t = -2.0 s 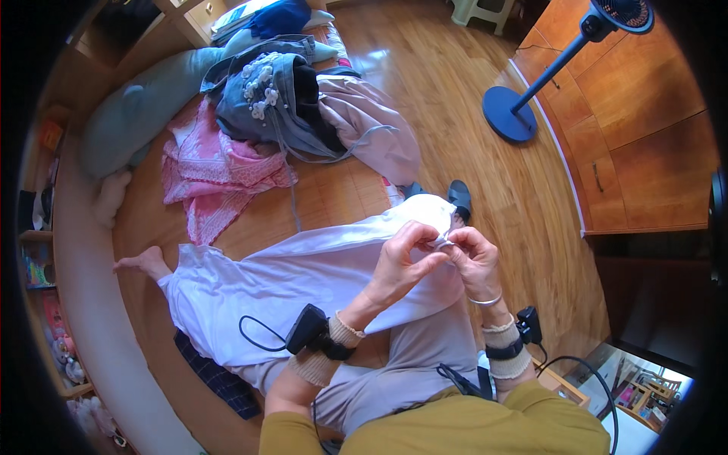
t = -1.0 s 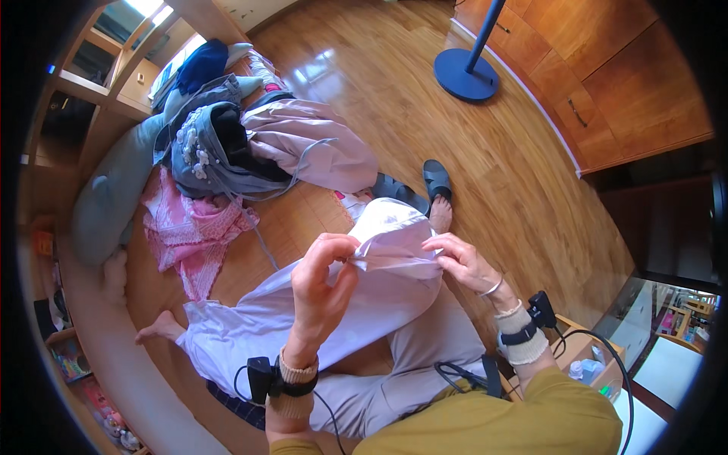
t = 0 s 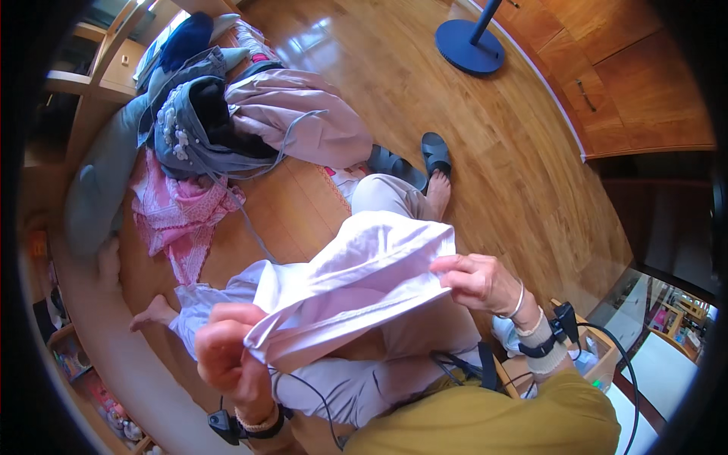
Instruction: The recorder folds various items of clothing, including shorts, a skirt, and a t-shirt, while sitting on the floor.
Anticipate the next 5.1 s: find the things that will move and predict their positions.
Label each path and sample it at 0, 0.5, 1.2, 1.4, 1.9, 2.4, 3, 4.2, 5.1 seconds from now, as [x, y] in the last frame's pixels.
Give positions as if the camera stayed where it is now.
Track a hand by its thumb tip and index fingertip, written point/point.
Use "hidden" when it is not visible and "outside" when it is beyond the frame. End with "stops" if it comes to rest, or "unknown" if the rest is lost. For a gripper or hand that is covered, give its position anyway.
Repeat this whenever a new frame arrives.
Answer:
white polka-dot t-shirt: [341, 284] [313, 292] [245, 342] [257, 321] [291, 289] [249, 333] [266, 325] [291, 311] [294, 310]
left hand: [263, 335]/[249, 329] [187, 304]/[154, 281] [384, 252]/[366, 240] [256, 223]/[256, 220] [193, 282]/[185, 280] [198, 382]/[199, 381] [237, 373]/[231, 372] [222, 315]/[218, 312] [221, 309]/[217, 306]
right hand: [454, 290]/[450, 282] [518, 225]/[521, 219] [401, 231]/[390, 194] [423, 189]/[430, 184] [462, 139]/[465, 135] [482, 117]/[477, 113] [487, 114]/[482, 112] [505, 155]/[502, 153] [500, 151]/[498, 151]

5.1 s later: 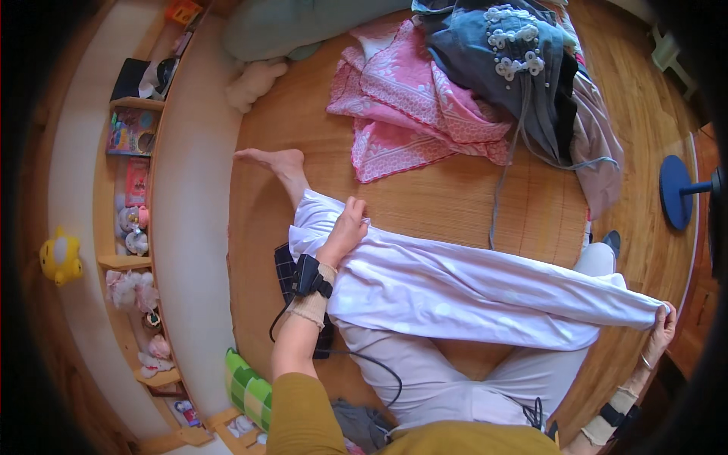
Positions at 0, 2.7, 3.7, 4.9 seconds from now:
white polka-dot t-shirt: [461, 290] [573, 183] [362, 347] [482, 283]
left hand: [364, 220]/[363, 213] [260, 169]/[270, 158] [143, 314]/[147, 300] [352, 225]/[338, 203]

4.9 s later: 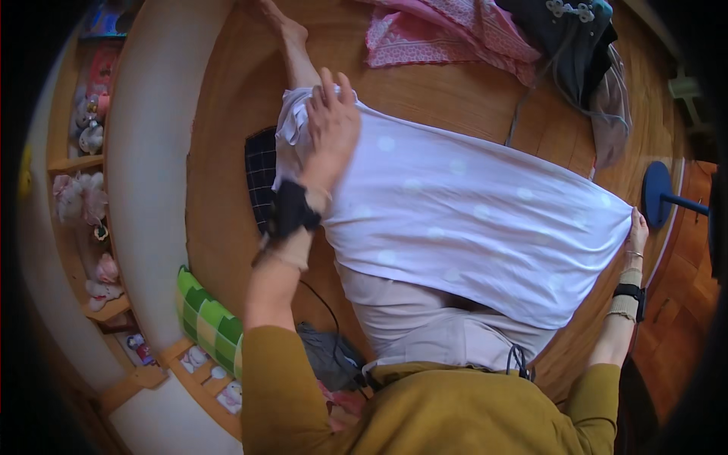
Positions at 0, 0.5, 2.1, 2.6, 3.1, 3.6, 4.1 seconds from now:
white polka-dot t-shirt: [461, 210] [450, 204] [463, 200] [496, 154] [580, 38] [551, 92] [606, 16]
left hand: [352, 109]/[341, 82] [480, 310]/[482, 275] [328, 106]/[335, 101] [241, 74]/[255, 63] [139, 16]/outside [219, 27]/[222, 18] [139, 29]/[139, 8]
right hand: [634, 208]/[631, 209] [635, 207]/[632, 206] [674, 217]/[669, 213] unknown

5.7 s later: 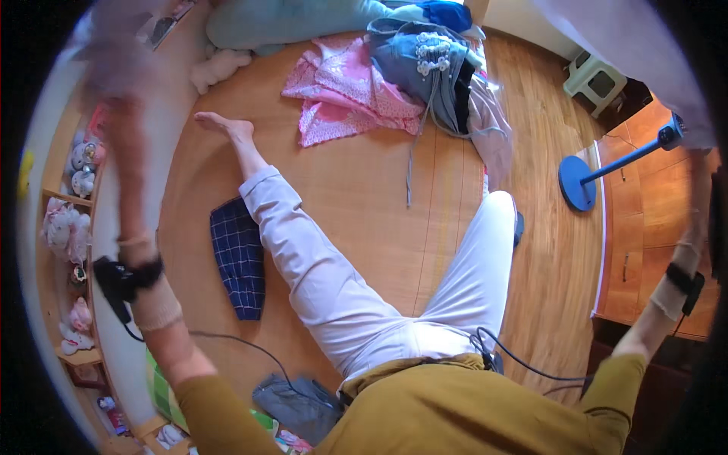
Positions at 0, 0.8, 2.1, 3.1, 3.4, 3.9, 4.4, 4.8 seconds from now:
white polka-dot t-shirt: [631, 45] [426, 110] [386, 109] [379, 178] [377, 177] [371, 178] [388, 182] [387, 178]
left hand: [110, 113]/[108, 100] [190, 104]/[196, 94] [215, 138]/[219, 136] [417, 246]/[410, 219] [319, 217]/[307, 212] [272, 205]/[267, 206] [303, 192]/[284, 181] [407, 228]/[395, 202]

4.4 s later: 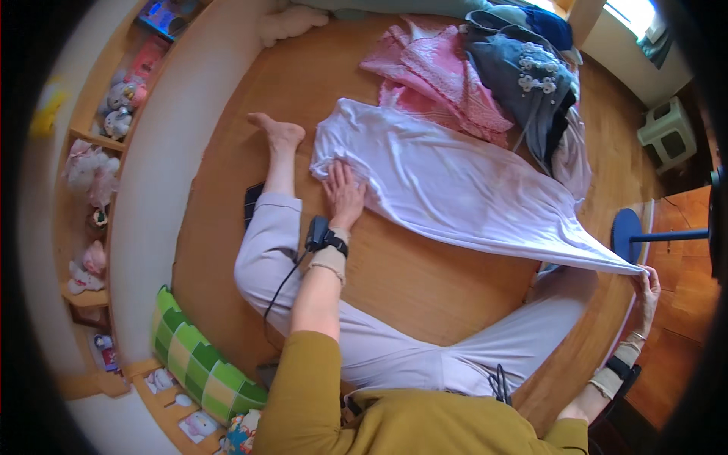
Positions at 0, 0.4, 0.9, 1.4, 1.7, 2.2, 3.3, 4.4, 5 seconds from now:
white polka-dot t-shirt: [449, 188] [451, 185] [394, 157] [393, 156] [404, 157] [396, 174] [408, 193] [414, 189] [415, 190]
left hand: [359, 179]/[341, 162] [461, 248]/[457, 217] [463, 242]/[461, 237] [355, 153]/[357, 158] [444, 240]/[447, 245] [414, 267]/[415, 266] [358, 210]/[361, 212] [325, 142]/[324, 142] [317, 162]/[316, 162]
right hand: [642, 270]/[638, 266] [655, 242]/[651, 236] [331, 68]/[324, 67] [451, 134]/[452, 124] [507, 145]/[506, 139] [516, 167]/[519, 163] [452, 225]/[459, 211] [430, 265]/[433, 258] [438, 284]/[433, 274]

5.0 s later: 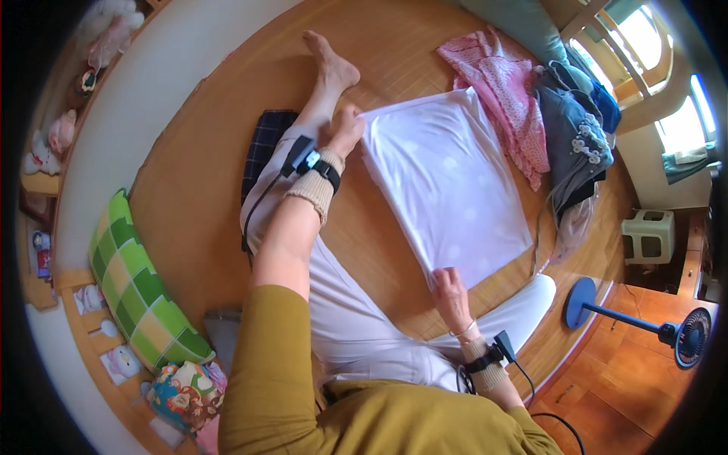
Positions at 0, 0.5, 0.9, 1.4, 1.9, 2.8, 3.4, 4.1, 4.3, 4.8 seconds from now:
white polka-dot t-shirt: [446, 188] [444, 189] [444, 189] [440, 186] [460, 228] [437, 203] [446, 199] [446, 199] [444, 202] [429, 249]
left hand: [360, 117]/[357, 116] [437, 153]/[441, 126] [414, 139]/[410, 110] [435, 302]/[441, 281] [440, 328]/[444, 323] [378, 190]/[380, 195] [411, 245]/[394, 197] [411, 253]/[410, 237] [414, 259]/[410, 251] [375, 226]/[386, 217]
right hand: [437, 284]/[438, 273] [446, 230]/[454, 210] [511, 222]/[523, 205] [513, 239]/[524, 241] [538, 270]/[538, 263] [484, 146]/[476, 148] [449, 181]/[452, 158] [469, 242]/[466, 215] [480, 227]/[473, 209] [496, 212]/[492, 203]

